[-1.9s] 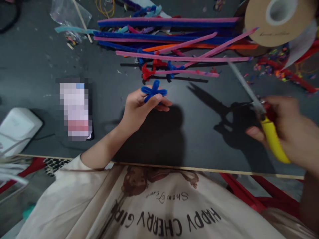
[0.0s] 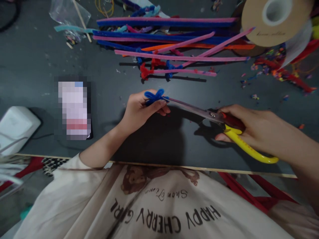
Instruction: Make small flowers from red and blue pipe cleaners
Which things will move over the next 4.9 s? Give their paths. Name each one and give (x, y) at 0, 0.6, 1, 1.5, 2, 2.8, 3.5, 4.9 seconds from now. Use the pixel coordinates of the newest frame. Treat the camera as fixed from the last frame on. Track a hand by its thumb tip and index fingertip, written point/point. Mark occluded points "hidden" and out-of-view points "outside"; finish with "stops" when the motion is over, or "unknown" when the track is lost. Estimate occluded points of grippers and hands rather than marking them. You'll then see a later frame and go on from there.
blue pipe cleaner flower: (156, 98) (157, 91) (158, 95) (160, 96) (159, 95) (159, 95) (154, 89) (152, 89)
left hand: (168, 102)/(166, 107) (158, 82)/(167, 92) (162, 87)/(167, 100) (163, 89)/(169, 101) (161, 88)/(167, 100) (161, 88)/(168, 99) (161, 91)/(163, 93) (159, 88)/(165, 94)
right hand: (214, 139)/(217, 118) (221, 136)/(222, 117) (217, 138)/(217, 120) (215, 138)/(215, 119) (211, 139)/(215, 118) (210, 137)/(213, 116) (216, 137)/(222, 116) (213, 140)/(217, 119)

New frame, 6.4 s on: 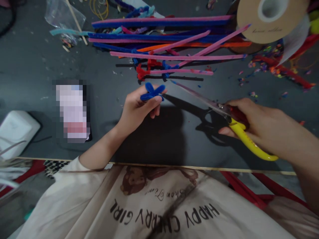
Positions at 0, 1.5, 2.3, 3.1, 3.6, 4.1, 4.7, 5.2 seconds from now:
blue pipe cleaner flower: (153, 94) (154, 98) (155, 100) (154, 97) (151, 96) (153, 99) stops
scissors with red and yellow handles: (223, 110) (216, 117) (215, 118) (219, 115) (215, 118) (211, 118) stops
left hand: (160, 95)/(165, 92) (165, 102)/(163, 109) (166, 104)/(164, 111) (165, 98)/(167, 102) (157, 88)/(164, 101) (162, 95)/(166, 104) (161, 93)/(165, 103) (160, 93)/(165, 103)
right hand: (220, 133)/(224, 114) (215, 138)/(217, 119) (213, 138)/(216, 120) (216, 135)/(220, 116) (215, 137)/(216, 120) (212, 136)/(212, 119) (212, 138)/(217, 116) (210, 135)/(215, 115)

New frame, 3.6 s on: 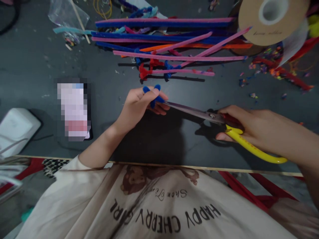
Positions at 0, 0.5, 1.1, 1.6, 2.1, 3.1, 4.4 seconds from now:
scissors with red and yellow handles: (216, 118) (212, 118) (213, 117) (211, 116) (212, 116) (216, 115) (224, 110)
left hand: (159, 88)/(166, 100) (164, 95)/(167, 103) (164, 92)/(167, 102) (162, 93)/(167, 102) (162, 91)/(167, 102) (166, 101)/(165, 106) (162, 93)/(158, 94)
right hand: (216, 137)/(217, 120) (213, 135)/(213, 119) (213, 138)/(218, 116) (211, 135)/(216, 115) (211, 136)/(216, 114) (214, 137)/(219, 116) (217, 131)/(221, 111)

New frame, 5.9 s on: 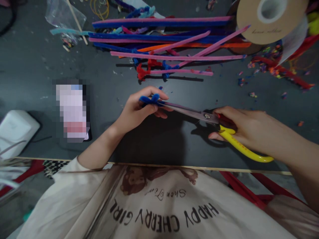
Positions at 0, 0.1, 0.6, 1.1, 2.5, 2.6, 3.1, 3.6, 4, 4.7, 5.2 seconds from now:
blue pipe cleaner flower: (152, 100) (152, 98) (156, 93) (155, 94) (154, 97) (154, 97) (155, 98) (150, 92) (155, 97) stops
scissors with red and yellow handles: (211, 118) (212, 116) (215, 114) (217, 114) (215, 116) (217, 115) (214, 116) (218, 116) (212, 118) (211, 118) (209, 118)
left hand: (162, 106)/(167, 100) (162, 104)/(166, 94) (162, 100)/(163, 91) (161, 100)/(158, 94) (161, 104)/(162, 90) (161, 104)/(162, 90) (161, 105)/(165, 92) (152, 85)/(160, 92) (158, 90)/(163, 99) (161, 92)/(164, 103) (159, 91)/(165, 102)
right hand: (209, 138)/(211, 118) (209, 137)/(213, 118) (209, 135)/(216, 118) (214, 138)/(218, 118) (211, 139)/(216, 120) (214, 139)/(217, 119) (211, 136)/(216, 118) (214, 137)/(222, 119) (212, 138)/(214, 119) stops

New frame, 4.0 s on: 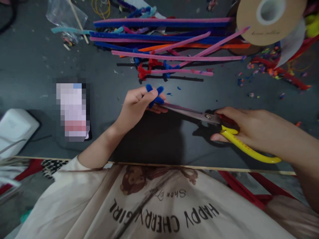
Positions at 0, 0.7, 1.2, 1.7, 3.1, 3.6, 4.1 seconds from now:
blue pipe cleaner flower: (156, 96) (157, 98) (157, 98) (154, 94) (152, 90) (154, 94) (154, 95)
left hand: (158, 89)/(164, 99) (162, 91)/(164, 103) (160, 91)/(165, 102) (154, 85)/(164, 94) (159, 92)/(160, 95) (164, 98)/(160, 99) (166, 99)/(161, 102)

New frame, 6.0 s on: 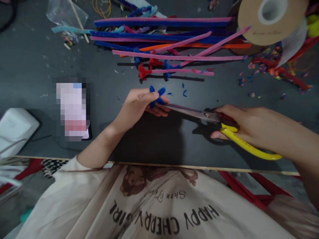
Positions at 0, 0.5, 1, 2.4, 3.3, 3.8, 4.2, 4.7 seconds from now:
blue pipe cleaner flower: (158, 96) (157, 96) (157, 96) (139, 79) (153, 89) (164, 97) (164, 98) (162, 96)
scissors with red and yellow handles: (211, 117) (211, 116) (209, 116) (223, 103) (223, 94) stops
pink pipe cleaner stem with red tip: (180, 71) (180, 71) (180, 71) (180, 71) (186, 64) (192, 68) stops
left hand: (160, 90)/(167, 102) (161, 89)/(167, 102) (159, 89)/(168, 101) (131, 73)/(144, 80) (150, 85)/(163, 87) (170, 99)/(162, 99) (169, 97)/(163, 98) (164, 95)/(158, 95)
right hand: (212, 135)/(214, 118) (210, 136)/(214, 118) (209, 134)/(214, 116) (212, 115)/(231, 103) (233, 106)/(234, 88) (170, 96)/(173, 103) (171, 93)/(176, 101) (175, 91)/(175, 100)

